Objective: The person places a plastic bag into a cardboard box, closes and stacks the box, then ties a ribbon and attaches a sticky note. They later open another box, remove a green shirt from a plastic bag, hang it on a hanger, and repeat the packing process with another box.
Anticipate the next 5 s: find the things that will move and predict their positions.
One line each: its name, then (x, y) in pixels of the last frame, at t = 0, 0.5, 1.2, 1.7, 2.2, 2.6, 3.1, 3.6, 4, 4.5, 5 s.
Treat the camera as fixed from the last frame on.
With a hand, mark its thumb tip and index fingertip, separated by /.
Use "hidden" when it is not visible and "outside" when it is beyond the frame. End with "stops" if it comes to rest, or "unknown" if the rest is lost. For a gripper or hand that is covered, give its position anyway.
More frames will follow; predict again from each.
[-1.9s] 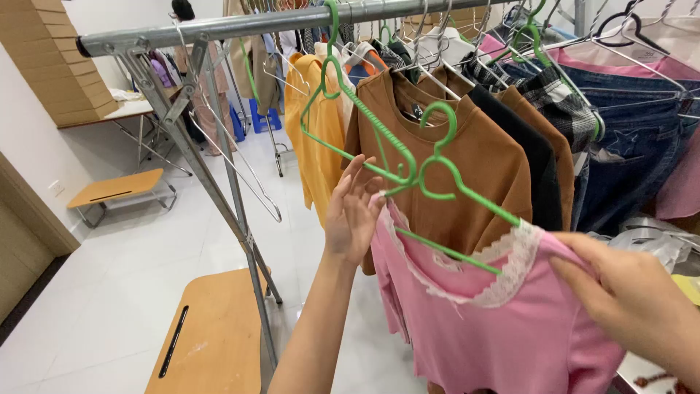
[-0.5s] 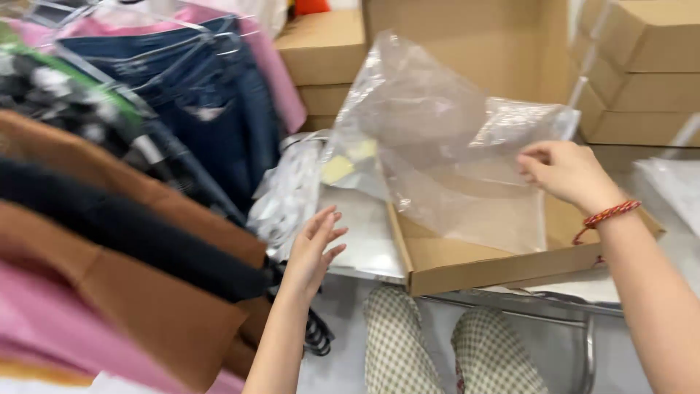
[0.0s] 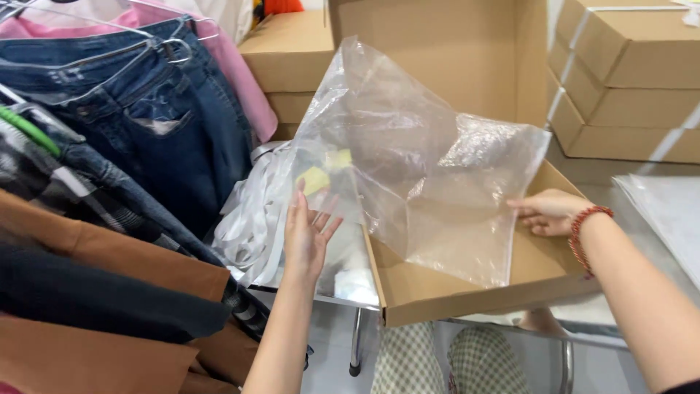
clear plastic zip bag: (421, 164) (439, 148) (475, 206) (467, 211) (465, 213) (481, 211) (495, 238) (498, 244) (472, 247) (498, 247) (493, 252)
left hand: (299, 195)/(301, 181) (284, 198)/(291, 185) (325, 301)/(326, 283) (324, 148)/(323, 144) (293, 143)/(298, 152) (340, 181)/(338, 195) (329, 201)/(339, 232) (335, 250)/(324, 250) (699, 356)/(689, 334) (692, 315)/(699, 346) (698, 324)/(695, 318)
right hand: (506, 204)/(512, 208) (564, 141)/(563, 142) (605, 158)/(604, 152) (596, 148)/(593, 138) (583, 123)/(582, 133) (600, 142)/(596, 152) (618, 178)/(613, 178) (654, 275)/(664, 305) (673, 291)/outside outside outside

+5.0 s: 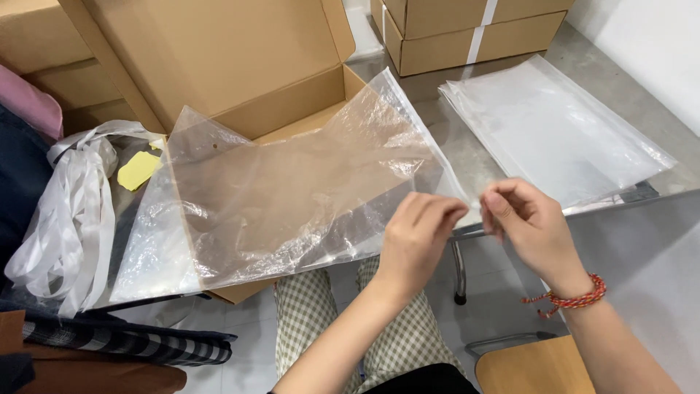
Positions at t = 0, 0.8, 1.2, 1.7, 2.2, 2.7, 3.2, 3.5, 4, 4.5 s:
clear plastic zip bag: (301, 197) (271, 203) (271, 199) (254, 194) (306, 220) (312, 216) (307, 187) (265, 192) (130, 287) (53, 214)
left hand: (463, 211)/(460, 206) (431, 162)/(432, 173) (427, 153)/(425, 166) (315, 140)/(322, 148) (143, 197)/(213, 217) (215, 295)/(233, 305) (172, 276)/(186, 272) outside/(13, 332) outside unknown
right hand: (489, 196)/(483, 205) (440, 160)/(439, 160) (441, 152)/(436, 153) (447, 118)/(454, 118) (440, 64)/(426, 82) (312, 112)/(325, 113) (315, 85)/(317, 92) (297, 22)/(307, 46) (202, 102)/(211, 100) (145, 79)/outside

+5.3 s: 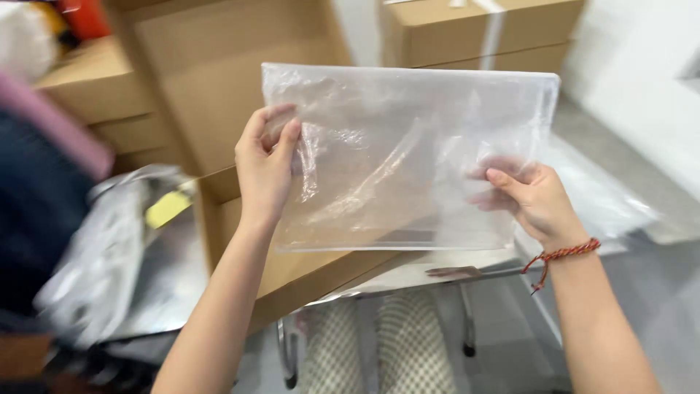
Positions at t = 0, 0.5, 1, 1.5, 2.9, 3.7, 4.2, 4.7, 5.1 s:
clear plastic zip bag: (405, 159) (588, 153) (566, 163) (456, 171) stops
plain cardboard box: (295, 202) (295, 202) (295, 202) (295, 202) (295, 202) (302, 183) (276, 189) (271, 212) (292, 201)
left hand: (295, 123)/(297, 111) (537, 229)/(532, 185) (522, 227)/(503, 203) (518, 225)/(499, 203) (255, 154)/(248, 135) (212, 211)/(197, 197) (153, 176)/(69, 143) (107, 250)/(158, 212) (169, 266)/(209, 241)
right hand: (491, 175)/(481, 168) (623, 209)/(621, 207) (611, 219)/(593, 207) (582, 236)/(624, 241) (387, 111)/(395, 77) (374, 94)/(376, 120) (399, 83)/(406, 108) (440, 120)/(421, 115) (418, 177)/(405, 167)

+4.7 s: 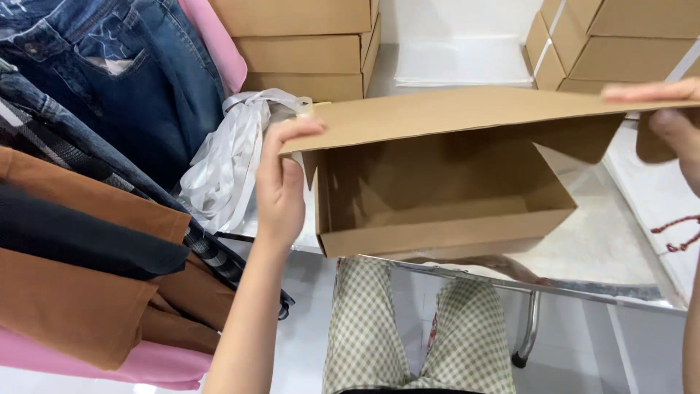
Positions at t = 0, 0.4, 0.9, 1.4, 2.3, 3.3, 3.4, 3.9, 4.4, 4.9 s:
plain cardboard box: (443, 164) (436, 157) (454, 127) (482, 72) (479, 73) outside outside outside outside outside
left hand: (286, 158)/(318, 133) (301, 189)/(328, 175) (294, 148)/(319, 122) (276, 35)/(280, 29) (283, 15)/outside outside outside (291, 27)/outside (327, 47)/outside (475, 74)/(481, 46)
right hand: (648, 106)/(612, 95) (576, 170)/(555, 153) (664, 115)/(612, 106) outside outside (623, 55)/(610, 59) (569, 22)/outside outside outside (547, 104)/(557, 85)

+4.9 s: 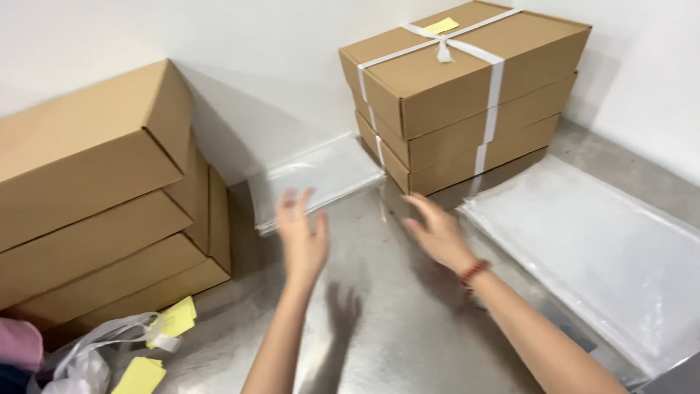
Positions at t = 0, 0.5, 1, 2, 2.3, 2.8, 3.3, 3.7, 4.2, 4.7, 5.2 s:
cardboard gift box: (465, 66) (465, 66) (464, 60) (438, 259) (395, 291) (387, 295) (374, 324) stops
white ribbon: (442, 42) (442, 42) (442, 42) (394, 251) (365, 301) (352, 328) (353, 294) (354, 287) (345, 291) (346, 288) (345, 296)
yellow sticky note: (441, 26) (441, 26) (441, 26) (411, 201) (378, 240) (359, 246) stops
left hand: (322, 214)/(312, 189) (406, 119)/(383, 134) (415, 84)/(387, 106) outside/(269, 379) outside outside/(273, 372) (336, 306)/(336, 293) (349, 308)/(344, 303) (336, 287)/(338, 289) (351, 306)/(330, 273) (347, 313)/(350, 292)
right hand: (405, 219)/(402, 195) (451, 233)/(446, 227) (454, 235)/(449, 227) (541, 261)/(509, 253) (509, 271)/(485, 274) (457, 264)/(449, 231) (367, 265)/(358, 259) (362, 276)/(355, 265) (353, 294)/(348, 279) (350, 273)/(346, 273) (361, 244)/(352, 247)

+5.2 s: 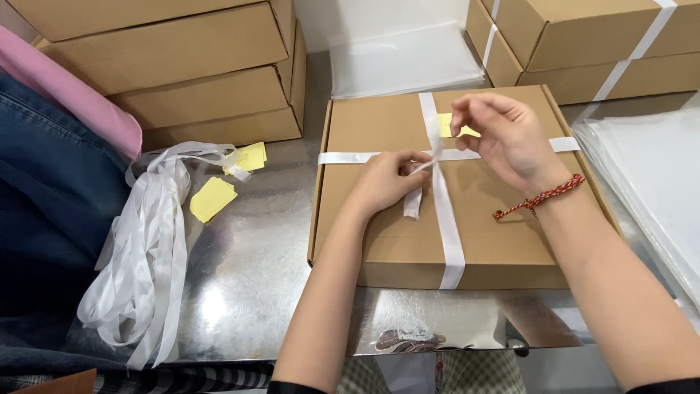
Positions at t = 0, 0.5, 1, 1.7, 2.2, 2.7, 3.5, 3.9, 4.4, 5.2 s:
white ribbon: (435, 156) (425, 157) (421, 150) (364, 158) (409, 151) (427, 150) (406, 325) (356, 340) stops
yellow sticky note: (451, 125) (451, 125) (451, 125) (451, 125) (451, 125) (451, 125) (451, 125) (445, 112) (448, 110) (248, 124)
left hand: (425, 180)/(430, 165) (401, 153)/(421, 140) (440, 157)/(433, 136) (202, 123)/(208, 104) (425, 286)/(437, 229) (500, 283)/(557, 275) (463, 244)/(439, 212) (333, 264)/(324, 228) (301, 278)/(308, 253) (237, 184)/(237, 177)
right hand: (469, 109)/(456, 111) (441, 158)/(417, 139) (374, 100)/(349, 69) (433, 173)/(433, 142) (485, 168)/(498, 156) (562, 157)/(571, 162) (531, 189)/(513, 180) (464, 110)/(467, 121) (461, 112)/(471, 114) (263, 122)/(271, 116)

